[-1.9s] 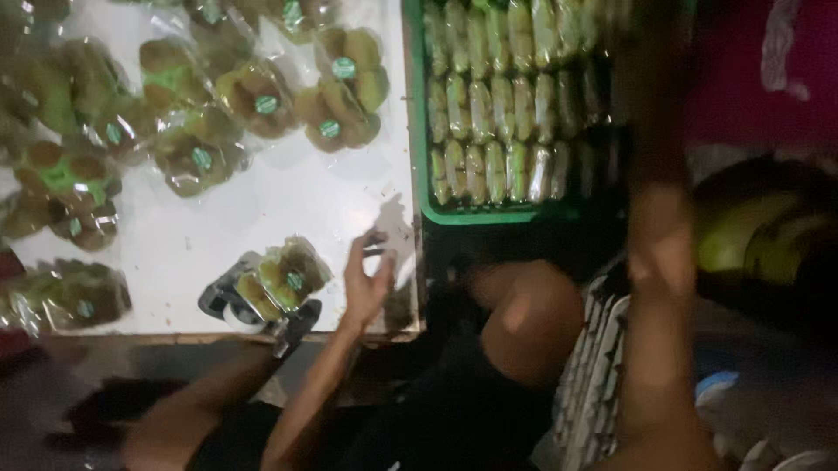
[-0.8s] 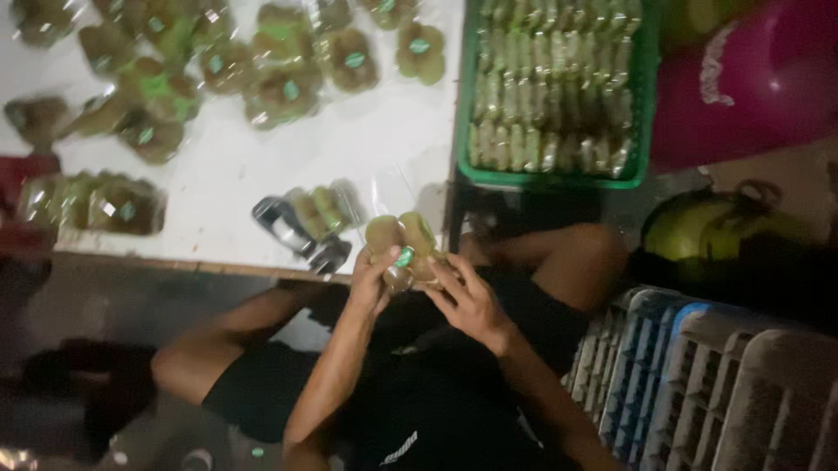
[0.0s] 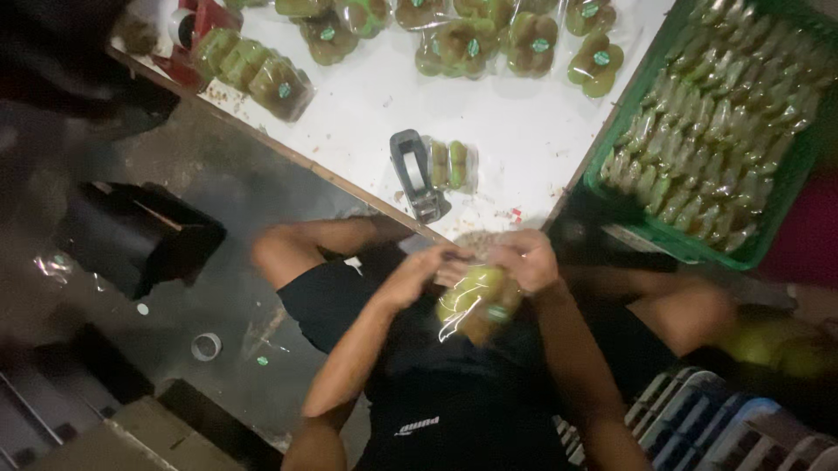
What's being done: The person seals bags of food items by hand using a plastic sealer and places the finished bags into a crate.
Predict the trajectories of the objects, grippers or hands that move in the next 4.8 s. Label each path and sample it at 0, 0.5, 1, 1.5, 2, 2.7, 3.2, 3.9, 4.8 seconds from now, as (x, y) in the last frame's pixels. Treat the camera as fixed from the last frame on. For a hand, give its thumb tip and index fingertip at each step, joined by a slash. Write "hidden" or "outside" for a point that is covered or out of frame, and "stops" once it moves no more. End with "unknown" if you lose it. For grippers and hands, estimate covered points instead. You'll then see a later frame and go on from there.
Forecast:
clear bag of green cakes: (479, 301) (465, 254) (470, 256) (469, 269) (453, 268) (408, 236) (429, 232) (494, 154) (490, 155)
clear bag of green cakes: (532, 43) (532, 43) (532, 43) (532, 43) (532, 43) (532, 43) (532, 43) (532, 43) (480, 190)
left hand: (457, 275)/(468, 255) (448, 222)/(460, 223) (457, 230)/(459, 209) (466, 244)/(462, 244) (447, 240)/(445, 240) (394, 236)/(399, 219) (439, 255)/(434, 217) (439, 158)/(435, 155) (491, 191)/(480, 175)
right hand: (481, 249)/(477, 248) (489, 225)/(489, 217) (476, 235)/(467, 227) (482, 230)/(486, 219) (462, 252)/(461, 251) (426, 200)/(431, 206) (442, 247)/(447, 254) (482, 181)/(508, 153) (510, 186)/(515, 173)

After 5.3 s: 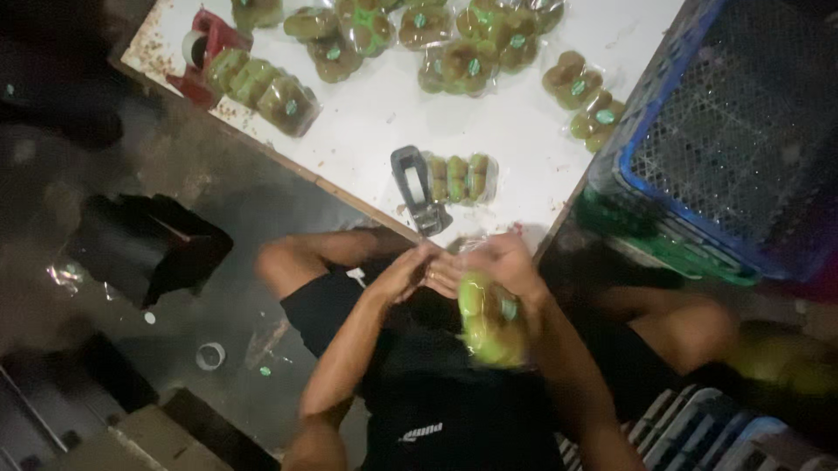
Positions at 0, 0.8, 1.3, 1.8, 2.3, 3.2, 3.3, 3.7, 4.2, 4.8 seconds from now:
clear bag of green cakes: (492, 318) (460, 275) (462, 296) (455, 279) (420, 253) (451, 243) (454, 260) (509, 155) (492, 163) (498, 164)
clear bag of green cakes: (461, 67) (461, 67) (461, 67) (461, 67) (461, 67) (461, 67) (461, 67) (461, 67) (465, 47) (431, 210)
left hand: (440, 263)/(459, 258) (445, 246)/(460, 234) (467, 266)/(465, 263) (452, 250)/(450, 252) (414, 252)/(420, 239) (451, 263)/(452, 230) (445, 251)/(454, 237) (417, 165)/(418, 165) (441, 59)/(426, 59) (414, 205)/(421, 194)
right hand: (466, 259)/(463, 265) (470, 255)/(485, 230) (478, 255)/(481, 230) (461, 254)/(469, 261) (435, 225)/(442, 222) (453, 248)/(471, 246) (461, 257)/(469, 234) (490, 185)/(521, 163) (484, 194)/(508, 172) (462, 243)/(476, 206)

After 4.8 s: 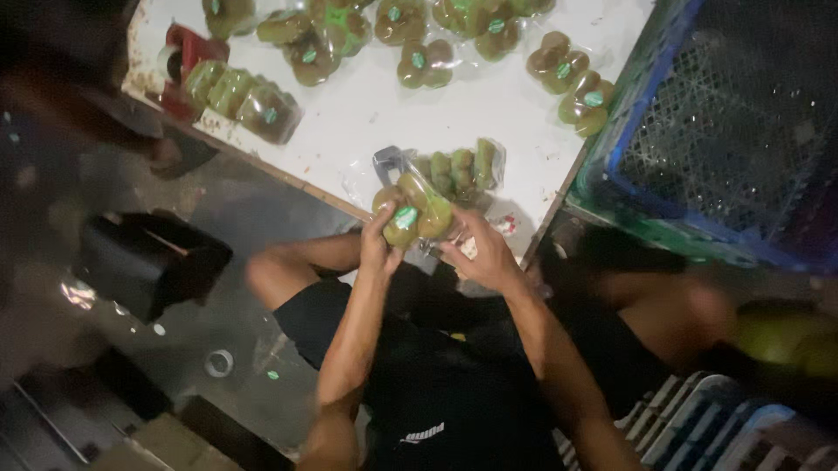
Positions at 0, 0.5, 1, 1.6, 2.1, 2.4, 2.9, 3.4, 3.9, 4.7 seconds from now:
clear bag of green cakes: (411, 213) (407, 237) (433, 258) (448, 300) (450, 268) (448, 274) (446, 285) (439, 284) (412, 256) (419, 246)
left hand: (396, 207)/(405, 195) (404, 228)/(409, 216) (434, 261)/(432, 247) (451, 311)/(466, 272) (432, 233)/(448, 239) (437, 249)/(453, 241) (453, 260)/(451, 256) (438, 249)/(438, 250) (407, 250)/(408, 234) (435, 263)/(424, 225)
right hand: (446, 244)/(459, 206) (451, 264)/(464, 240) (456, 270)/(477, 217) (449, 255)/(455, 249) (481, 232)/(479, 224) (454, 251)/(464, 228) (464, 246)/(463, 227) (454, 246)/(462, 255) (420, 236)/(433, 219) (437, 256)/(445, 263)

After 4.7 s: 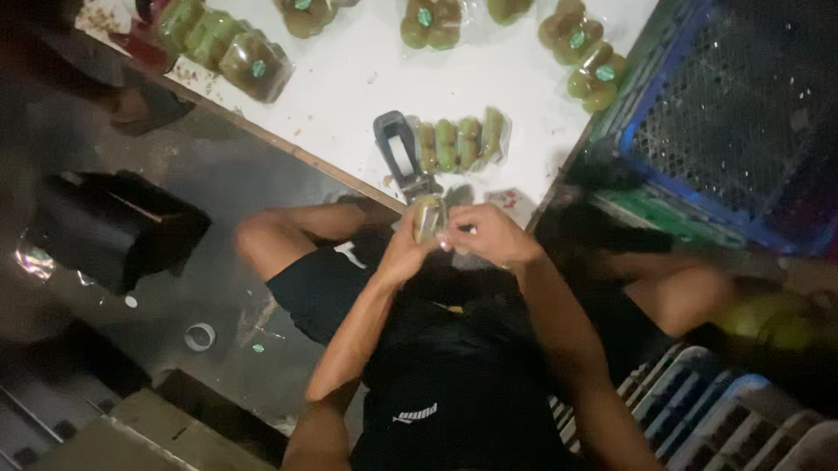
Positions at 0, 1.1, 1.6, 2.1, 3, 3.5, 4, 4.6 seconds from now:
clear bag of green cakes: (428, 220) (516, 133) stops
clear bag of green cakes: (597, 77) (615, 69) (420, 186) (434, 242) (514, 316) (459, 250) (465, 254) (456, 265)
left hand: (439, 238)/(428, 199) (437, 203)/(448, 204) (415, 171)/(414, 161) (436, 228)/(437, 216) (431, 225)/(455, 234) (437, 213)/(458, 220) (443, 227)/(443, 206) (449, 240)/(447, 233)
right hand: (444, 231)/(451, 238) (586, 98)/(605, 76) (446, 241)/(454, 189) (445, 248)/(476, 194) (469, 259)/(460, 256) (482, 218)/(483, 219) (464, 236)/(456, 214) (462, 237)/(463, 230)

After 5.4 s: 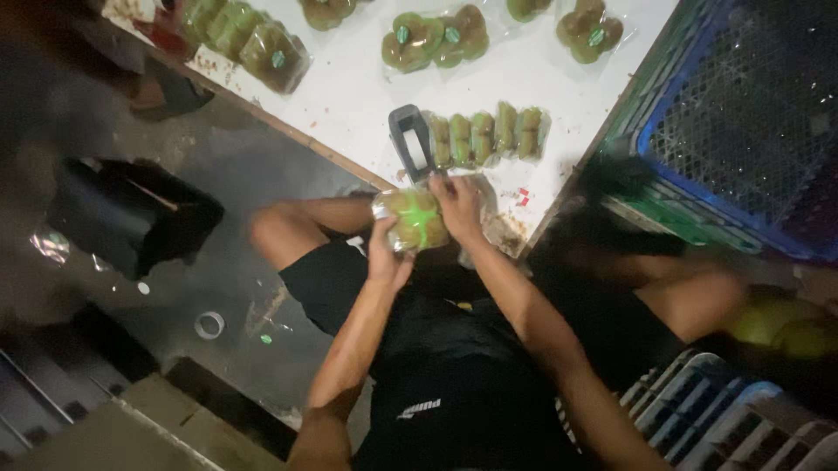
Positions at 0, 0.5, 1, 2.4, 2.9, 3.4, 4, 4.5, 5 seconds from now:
clear bag of green cakes: (412, 220) (406, 218) (450, 233) (573, 133) stops
clear bag of green cakes: (411, 42) (411, 42) (411, 42) (485, 191) (464, 208) (475, 236) (491, 260) (516, 256) (497, 263)
left hand: (397, 220)/(405, 208) (406, 224)/(402, 193) (447, 240)/(452, 209) (467, 192)/(449, 155) (456, 195)/(452, 177) (457, 238)/(467, 209) (487, 258)/(488, 228) (421, 209)/(454, 186) (487, 256)/(487, 237)
right hand: (424, 192)/(436, 184) (447, 207)/(451, 213) (457, 231)/(470, 209) (493, 184)/(492, 164) (463, 247)/(491, 206) (507, 255)/(516, 211) (508, 222)/(508, 205) (500, 237)/(496, 244) (519, 245)/(515, 220)

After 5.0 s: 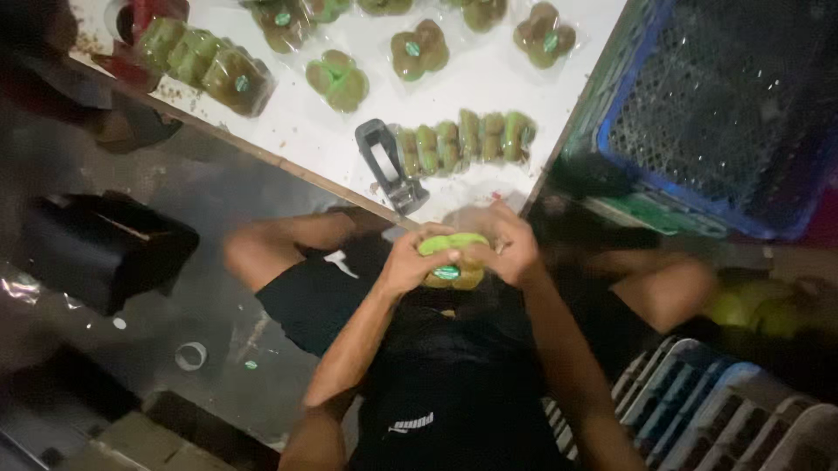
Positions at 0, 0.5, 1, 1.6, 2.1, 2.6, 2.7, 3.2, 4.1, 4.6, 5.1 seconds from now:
clear bag of green cakes: (446, 143) (446, 143) (446, 143) (446, 143) (446, 143) (446, 143) (446, 143) (446, 143) (446, 143) (453, 122) (622, 46)
clear bag of green cakes: (469, 133) (469, 133) (469, 133) (469, 133) (469, 133) (469, 133) (469, 133) (469, 133) (469, 133) (483, 114) (665, 52)
clear bag of green cakes: (492, 136) (492, 136) (492, 136) (492, 136) (492, 136) (492, 136) (492, 136) (492, 136) (492, 136) (506, 114) (709, 51)
clear bag of green cakes: (517, 136) (517, 136) (517, 136) (517, 136) (517, 136) (517, 136) (517, 136) (517, 136) (517, 136) (526, 114) (738, 61)
clear bag of green cakes: (453, 259) (446, 249) (459, 251) (453, 257) (427, 228) (382, 229) (381, 231) (417, 219) (552, 119) (548, 113) (766, 63)
left hand: (456, 255)/(456, 236) (425, 215)/(445, 213) (468, 242)/(450, 209) (437, 228)/(433, 220) (419, 216)/(412, 218) (360, 230)/(377, 219) (359, 231)/(372, 221) (419, 244)/(413, 202) (445, 183)/(449, 176) (480, 118)/(450, 119) (628, 59)/(602, 26)
right hand: (480, 240)/(475, 217) (475, 210)/(490, 193) (471, 221)/(452, 218) (451, 235)/(450, 227) (428, 241)/(440, 205) (399, 182)/(408, 181) (401, 189)/(407, 189) (439, 229)/(440, 235) (535, 129)/(566, 108) (498, 129)/(554, 95) (649, 93)/(770, 55)

